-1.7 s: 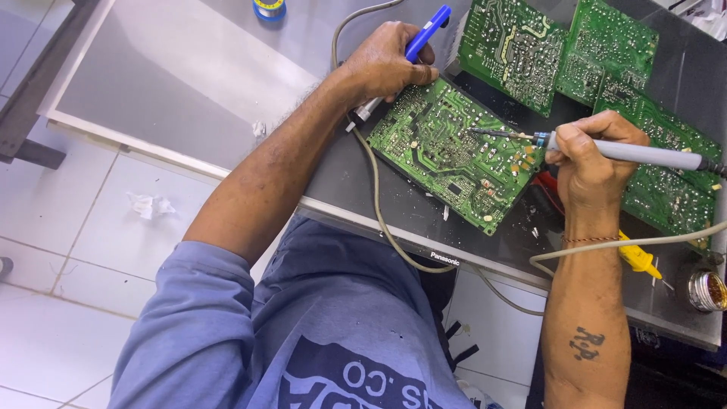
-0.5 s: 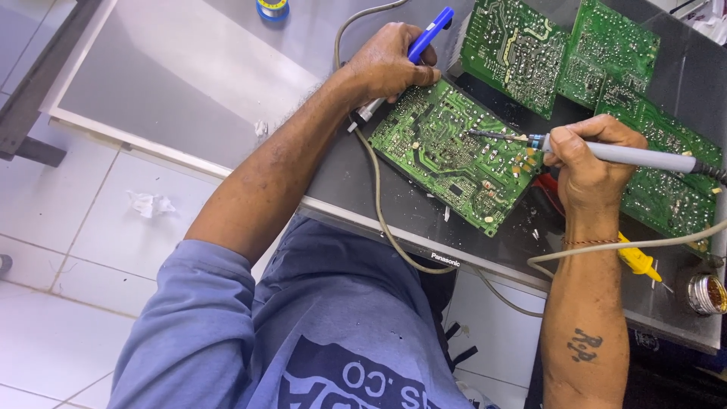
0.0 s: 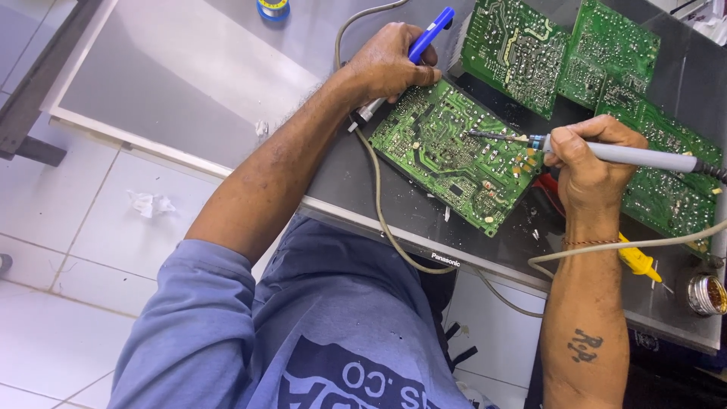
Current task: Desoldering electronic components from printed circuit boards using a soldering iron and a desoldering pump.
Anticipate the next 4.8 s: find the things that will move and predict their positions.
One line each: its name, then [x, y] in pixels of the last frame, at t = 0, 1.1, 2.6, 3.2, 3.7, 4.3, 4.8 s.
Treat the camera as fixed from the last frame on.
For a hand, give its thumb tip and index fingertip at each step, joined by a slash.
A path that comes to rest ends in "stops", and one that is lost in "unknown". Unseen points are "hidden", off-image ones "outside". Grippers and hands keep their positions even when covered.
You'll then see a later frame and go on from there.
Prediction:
right hand: [558, 131]/[559, 139] [575, 130]/[576, 137] [566, 131]/[568, 139] [568, 129]/[568, 139] stops

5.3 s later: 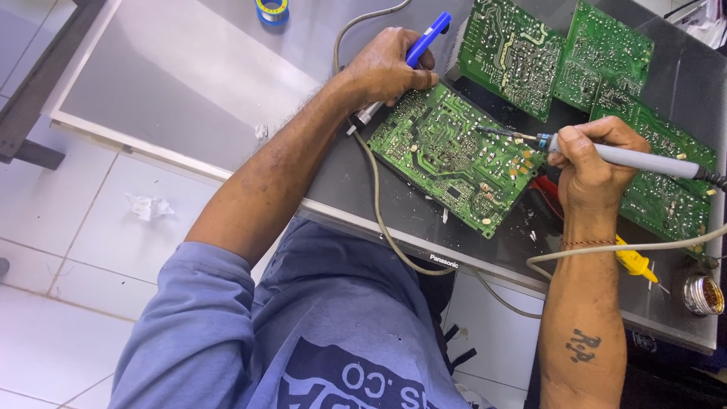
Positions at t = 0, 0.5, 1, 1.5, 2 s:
blue and silver desoldering pump: [400, 72] [400, 71] [400, 71] [400, 70] [400, 47]
left hand: [436, 80]/[428, 72] [435, 79]/[428, 73] [436, 80]/[428, 74] [436, 79]/[428, 72] [443, 40]/[432, 26]

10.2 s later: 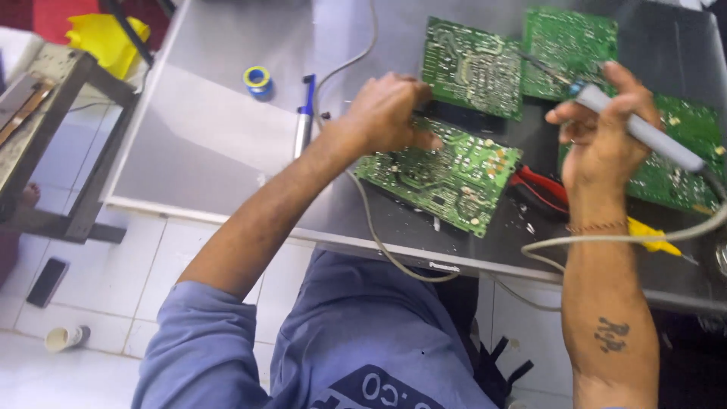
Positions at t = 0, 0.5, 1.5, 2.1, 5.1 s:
grey soldering iron: [619, 115] [579, 88] [576, 88] [565, 87] [605, 102]
green circuit board: [441, 173] [439, 175] [441, 172] [390, 115] hidden
green circuit board with heatsink: [474, 68] [474, 68] [474, 68] [474, 68] [527, 58]
left hand: [441, 147]/[429, 109] [416, 200]/[440, 104] [397, 214]/[446, 119] [363, 170]/[378, 64] unknown
right hand: [628, 90]/[604, 69] [533, 85]/[562, 50] [534, 68]/[550, 81] [508, 98]/[540, 89] [562, 84]/[569, 109]

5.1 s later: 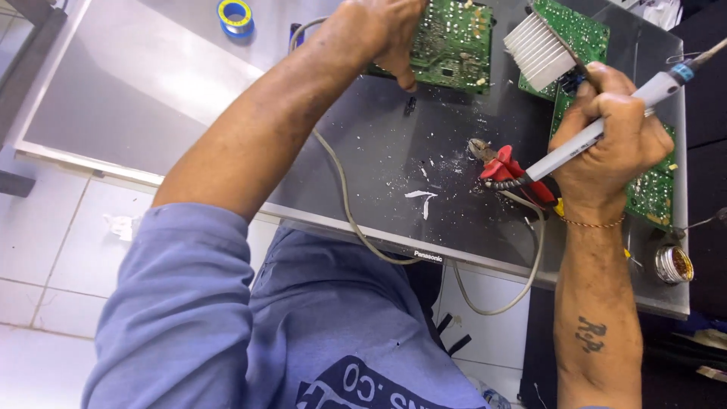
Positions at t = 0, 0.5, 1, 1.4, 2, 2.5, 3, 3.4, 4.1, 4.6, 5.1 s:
grey soldering iron: [630, 108] [603, 114] [558, 117] [533, 133] [488, 147] [459, 153] [581, 192] [591, 164] [563, 163] [582, 138] [569, 153]
green circuit board with heatsink: [557, 48] [526, 67] [487, 83] [455, 83] [420, 108] [417, 111] [427, 120] [428, 119] [434, 113] [446, 110] [455, 111]
right hand: [591, 82]/[591, 110] [557, 94]/[557, 123] [514, 115]/[514, 143] [495, 110]/[506, 138] [449, 136]/[455, 160] [430, 144]/[429, 173] [583, 229]/[565, 157] [592, 160]/[575, 143] [540, 146]/[543, 151] [558, 124]/[553, 122] [549, 144]/[544, 138]

